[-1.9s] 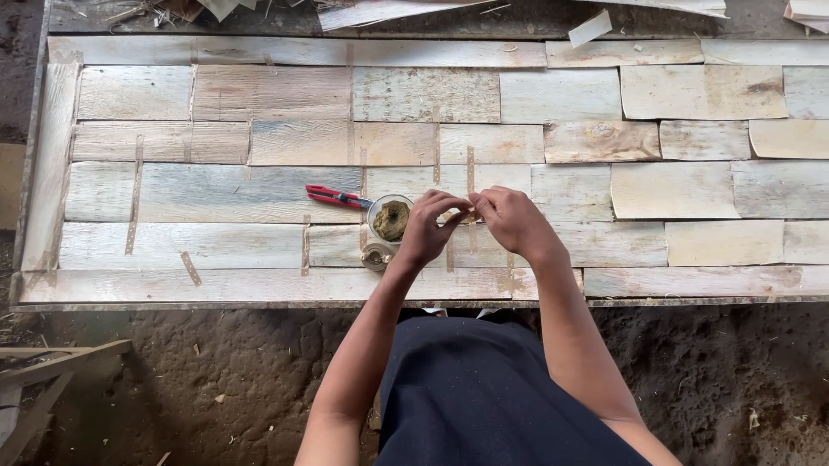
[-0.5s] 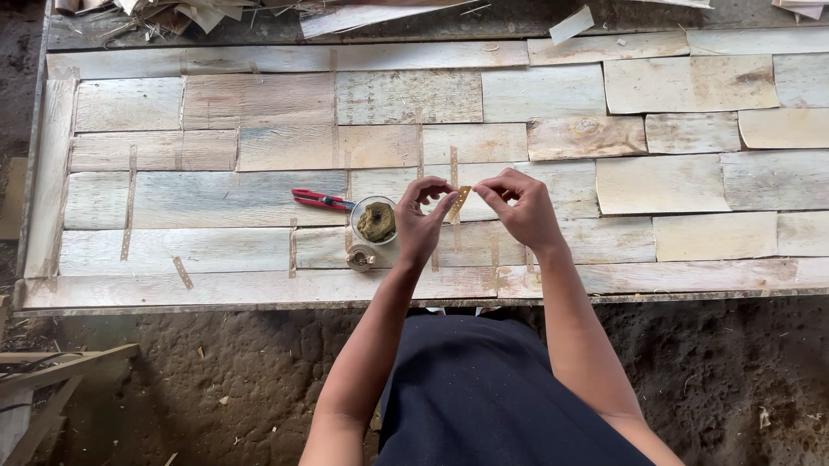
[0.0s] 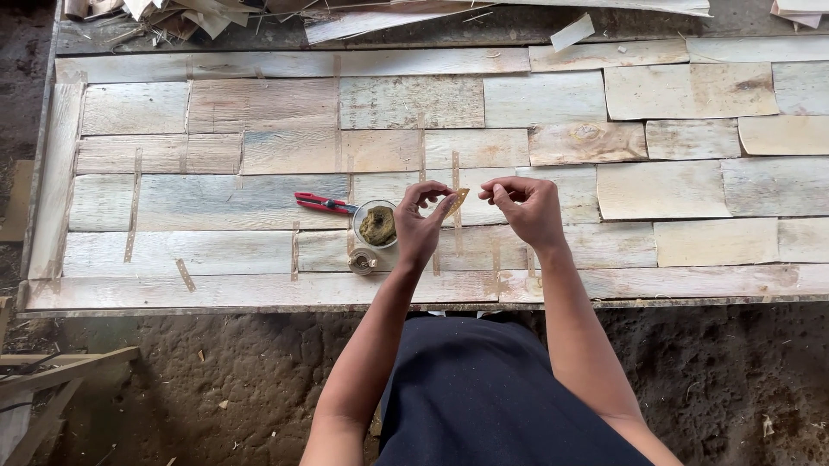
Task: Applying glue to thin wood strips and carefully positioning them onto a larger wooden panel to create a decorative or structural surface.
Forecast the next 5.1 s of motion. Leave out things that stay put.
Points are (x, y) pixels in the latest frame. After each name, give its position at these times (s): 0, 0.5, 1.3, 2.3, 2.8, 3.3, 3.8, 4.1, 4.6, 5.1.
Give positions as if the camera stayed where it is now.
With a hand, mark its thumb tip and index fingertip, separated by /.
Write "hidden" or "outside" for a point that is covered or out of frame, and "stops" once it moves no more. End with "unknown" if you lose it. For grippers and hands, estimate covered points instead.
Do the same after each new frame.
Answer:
long perforated brown tape strip: (457, 202) (450, 204) (445, 207) (459, 204) (467, 208) (491, 204) (525, 193) (532, 199) (525, 199) (519, 197)
left hand: (459, 196)/(447, 189) (452, 197)/(440, 192) (448, 197)/(436, 191) (446, 216)/(439, 202) (461, 231)/(461, 209) (472, 233)/(475, 211) (500, 256)/(498, 228) (516, 264)/(509, 235) (523, 255)/(510, 240) (524, 245)/(512, 239)
right hand: (494, 187)/(483, 188) (497, 197)/(487, 202) (473, 192)/(466, 188) (466, 193)/(467, 194) (476, 196)/(475, 198) (504, 187)/(505, 188) (551, 144)/(551, 145) (553, 149)/(551, 149) (529, 157)/(529, 154) (517, 155)/(516, 153)

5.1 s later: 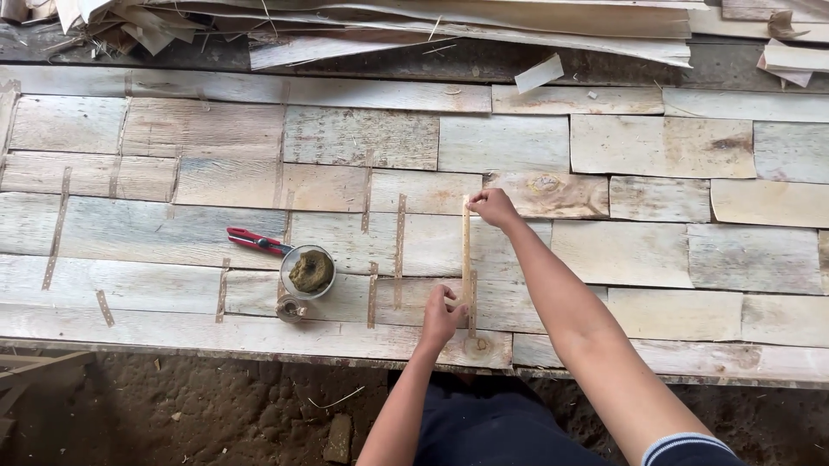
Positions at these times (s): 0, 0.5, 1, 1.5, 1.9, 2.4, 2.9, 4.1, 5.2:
left hand: (465, 307)/(453, 299) (464, 299)/(450, 294) (464, 301)/(451, 296) (464, 302)/(452, 297) (464, 301)/(452, 297) (465, 301)/(452, 297) (456, 296)/(453, 298) (449, 295)/(453, 297) (442, 274)/(443, 277)
right hand: (469, 206)/(469, 203) (468, 205)/(468, 203) (468, 206)/(468, 203) (467, 206)/(468, 204) (467, 206)/(470, 203) (467, 200)/(475, 202) (466, 219)/(470, 220) (466, 314)/(465, 319) (467, 310)/(465, 313)

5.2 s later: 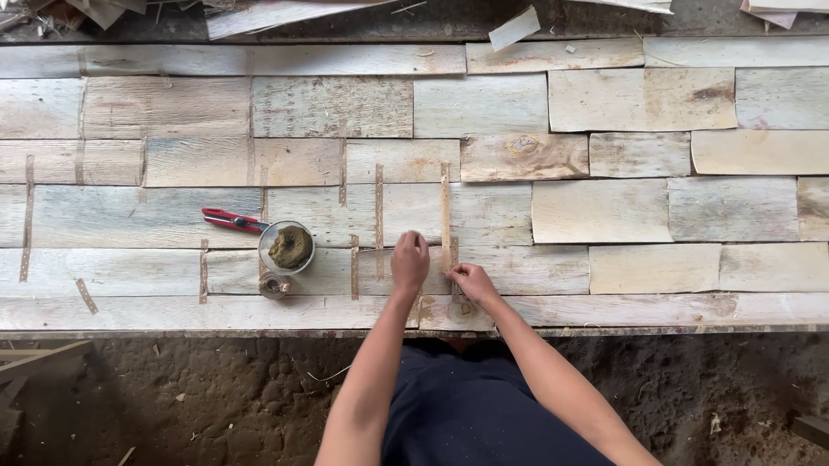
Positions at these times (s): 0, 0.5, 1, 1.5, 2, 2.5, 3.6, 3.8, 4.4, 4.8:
left hand: (422, 239)/(424, 242) (426, 202)/(442, 177) (430, 187)/(446, 166) (432, 192)/(445, 172) (433, 199)/(446, 178) (426, 202)/(446, 184) (424, 214)/(444, 199) (424, 218)/(443, 205) (424, 236)/(444, 223) (426, 248)/(445, 233)

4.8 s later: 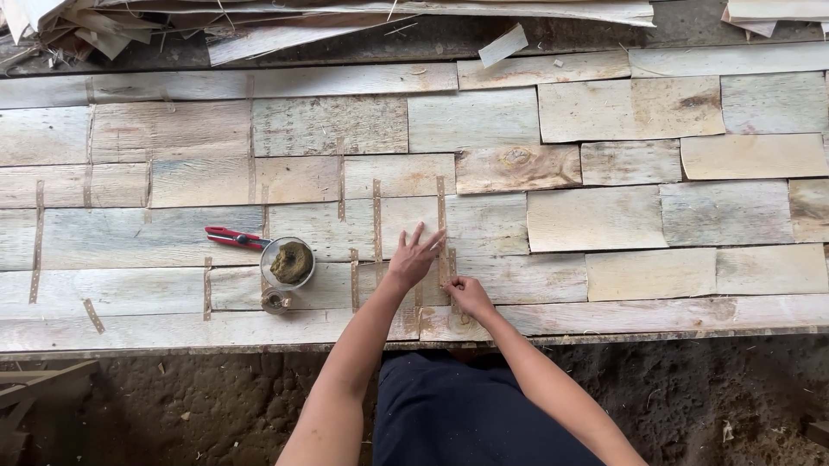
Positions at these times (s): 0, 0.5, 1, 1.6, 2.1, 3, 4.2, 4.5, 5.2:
left hand: (425, 260)/(443, 245) (433, 232)/(443, 216) (428, 257)/(443, 244) (432, 273)/(446, 261) (434, 286)/(446, 272) (443, 311)/(452, 290) (446, 303)/(455, 288) (446, 302)/(455, 286) (448, 318)/(442, 317)
right hand: (444, 288)/(443, 290) (446, 288)/(444, 290) (446, 286)/(445, 289) (446, 286)/(445, 290) (446, 288)/(445, 289) (467, 297)/(452, 274) (438, 217)/(440, 191) (433, 241)/(438, 213) (436, 280)/(441, 279)

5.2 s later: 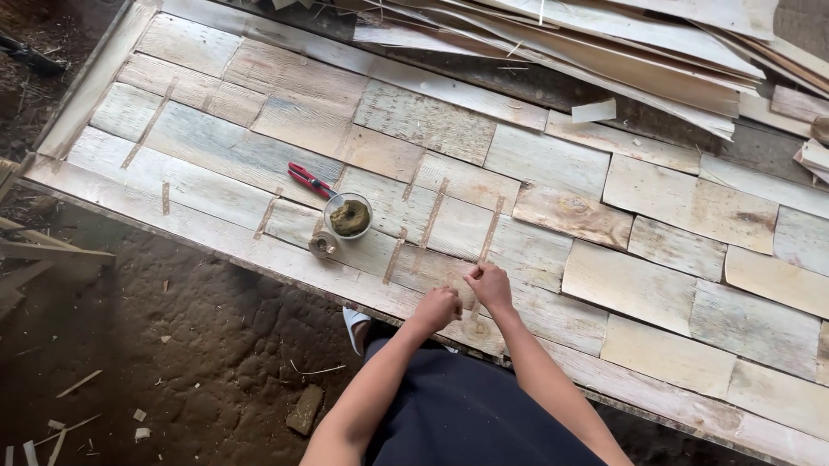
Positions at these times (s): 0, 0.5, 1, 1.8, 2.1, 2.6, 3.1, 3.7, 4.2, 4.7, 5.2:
small roll of brown tape: (323, 245) (323, 245) (323, 245) (313, 236) (306, 237) (287, 242) (307, 252) (303, 253) (298, 252) (309, 247) (311, 242)
clear cup with brown sponge: (348, 216) (348, 216) (338, 207) (341, 192) stops
left hand: (461, 317)/(456, 314) (375, 279)/(362, 297) (293, 239)/(293, 231) (297, 247)/(303, 218) (295, 249)/(298, 222) (281, 248)/(287, 222) (297, 262)/(313, 242) (295, 257)/(308, 241) (294, 256)/(302, 244) (294, 247)/(307, 247) (285, 244)/(301, 241)
right hand: (464, 278)/(469, 279) (395, 249)/(401, 251) (344, 213)/(358, 216) (356, 230)/(353, 232) (293, 237)/(309, 219) (277, 239)/(286, 226) (304, 245)/(318, 232) (301, 242)/(313, 248) (287, 245)/(298, 243) (292, 245)/(302, 239) (293, 243)/(304, 225)

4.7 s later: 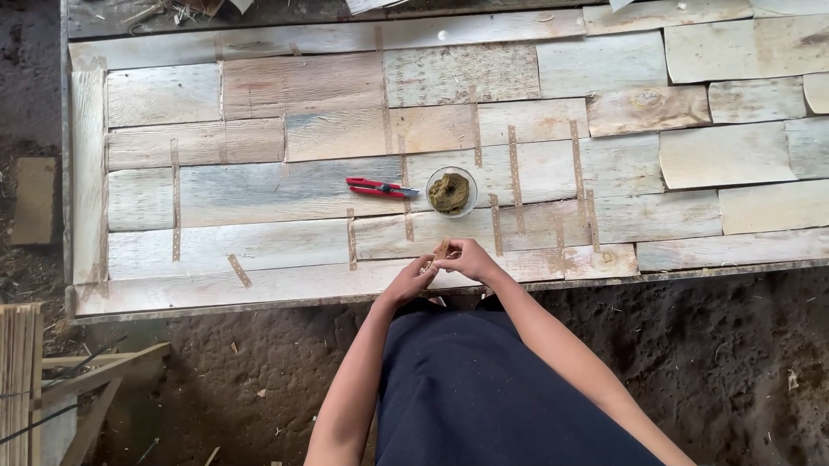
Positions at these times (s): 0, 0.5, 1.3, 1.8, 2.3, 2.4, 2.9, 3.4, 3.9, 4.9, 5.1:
small roll of brown tape: (435, 258) (433, 252) (433, 260) (427, 257) (424, 259) (425, 260) (422, 245) (375, 224) (365, 219) stops
short piece of brown tape: hidden hidden hidden hidden hidden hidden (435, 237) (460, 219) (471, 214) (462, 211) (461, 211)
left hand: (440, 266)/(442, 259) (431, 267)/(435, 257) (435, 262)/(441, 258) (431, 256)/(438, 252) (425, 248)/(439, 252) (427, 247)/(442, 252) (430, 237)/(440, 235) (396, 223)/(385, 212) (390, 216)/(385, 203) (427, 223)/(426, 219) (418, 228)/(422, 225)
right hand: (435, 264)/(437, 254) (431, 262)/(429, 240) (435, 266)/(434, 260) (428, 261)/(430, 251) (428, 249)/(444, 246) (428, 246)/(445, 244) (435, 237)/(450, 231) (459, 218)/(473, 211) (480, 215)/(481, 211) (471, 213)/(470, 207) (466, 218)/(460, 213)

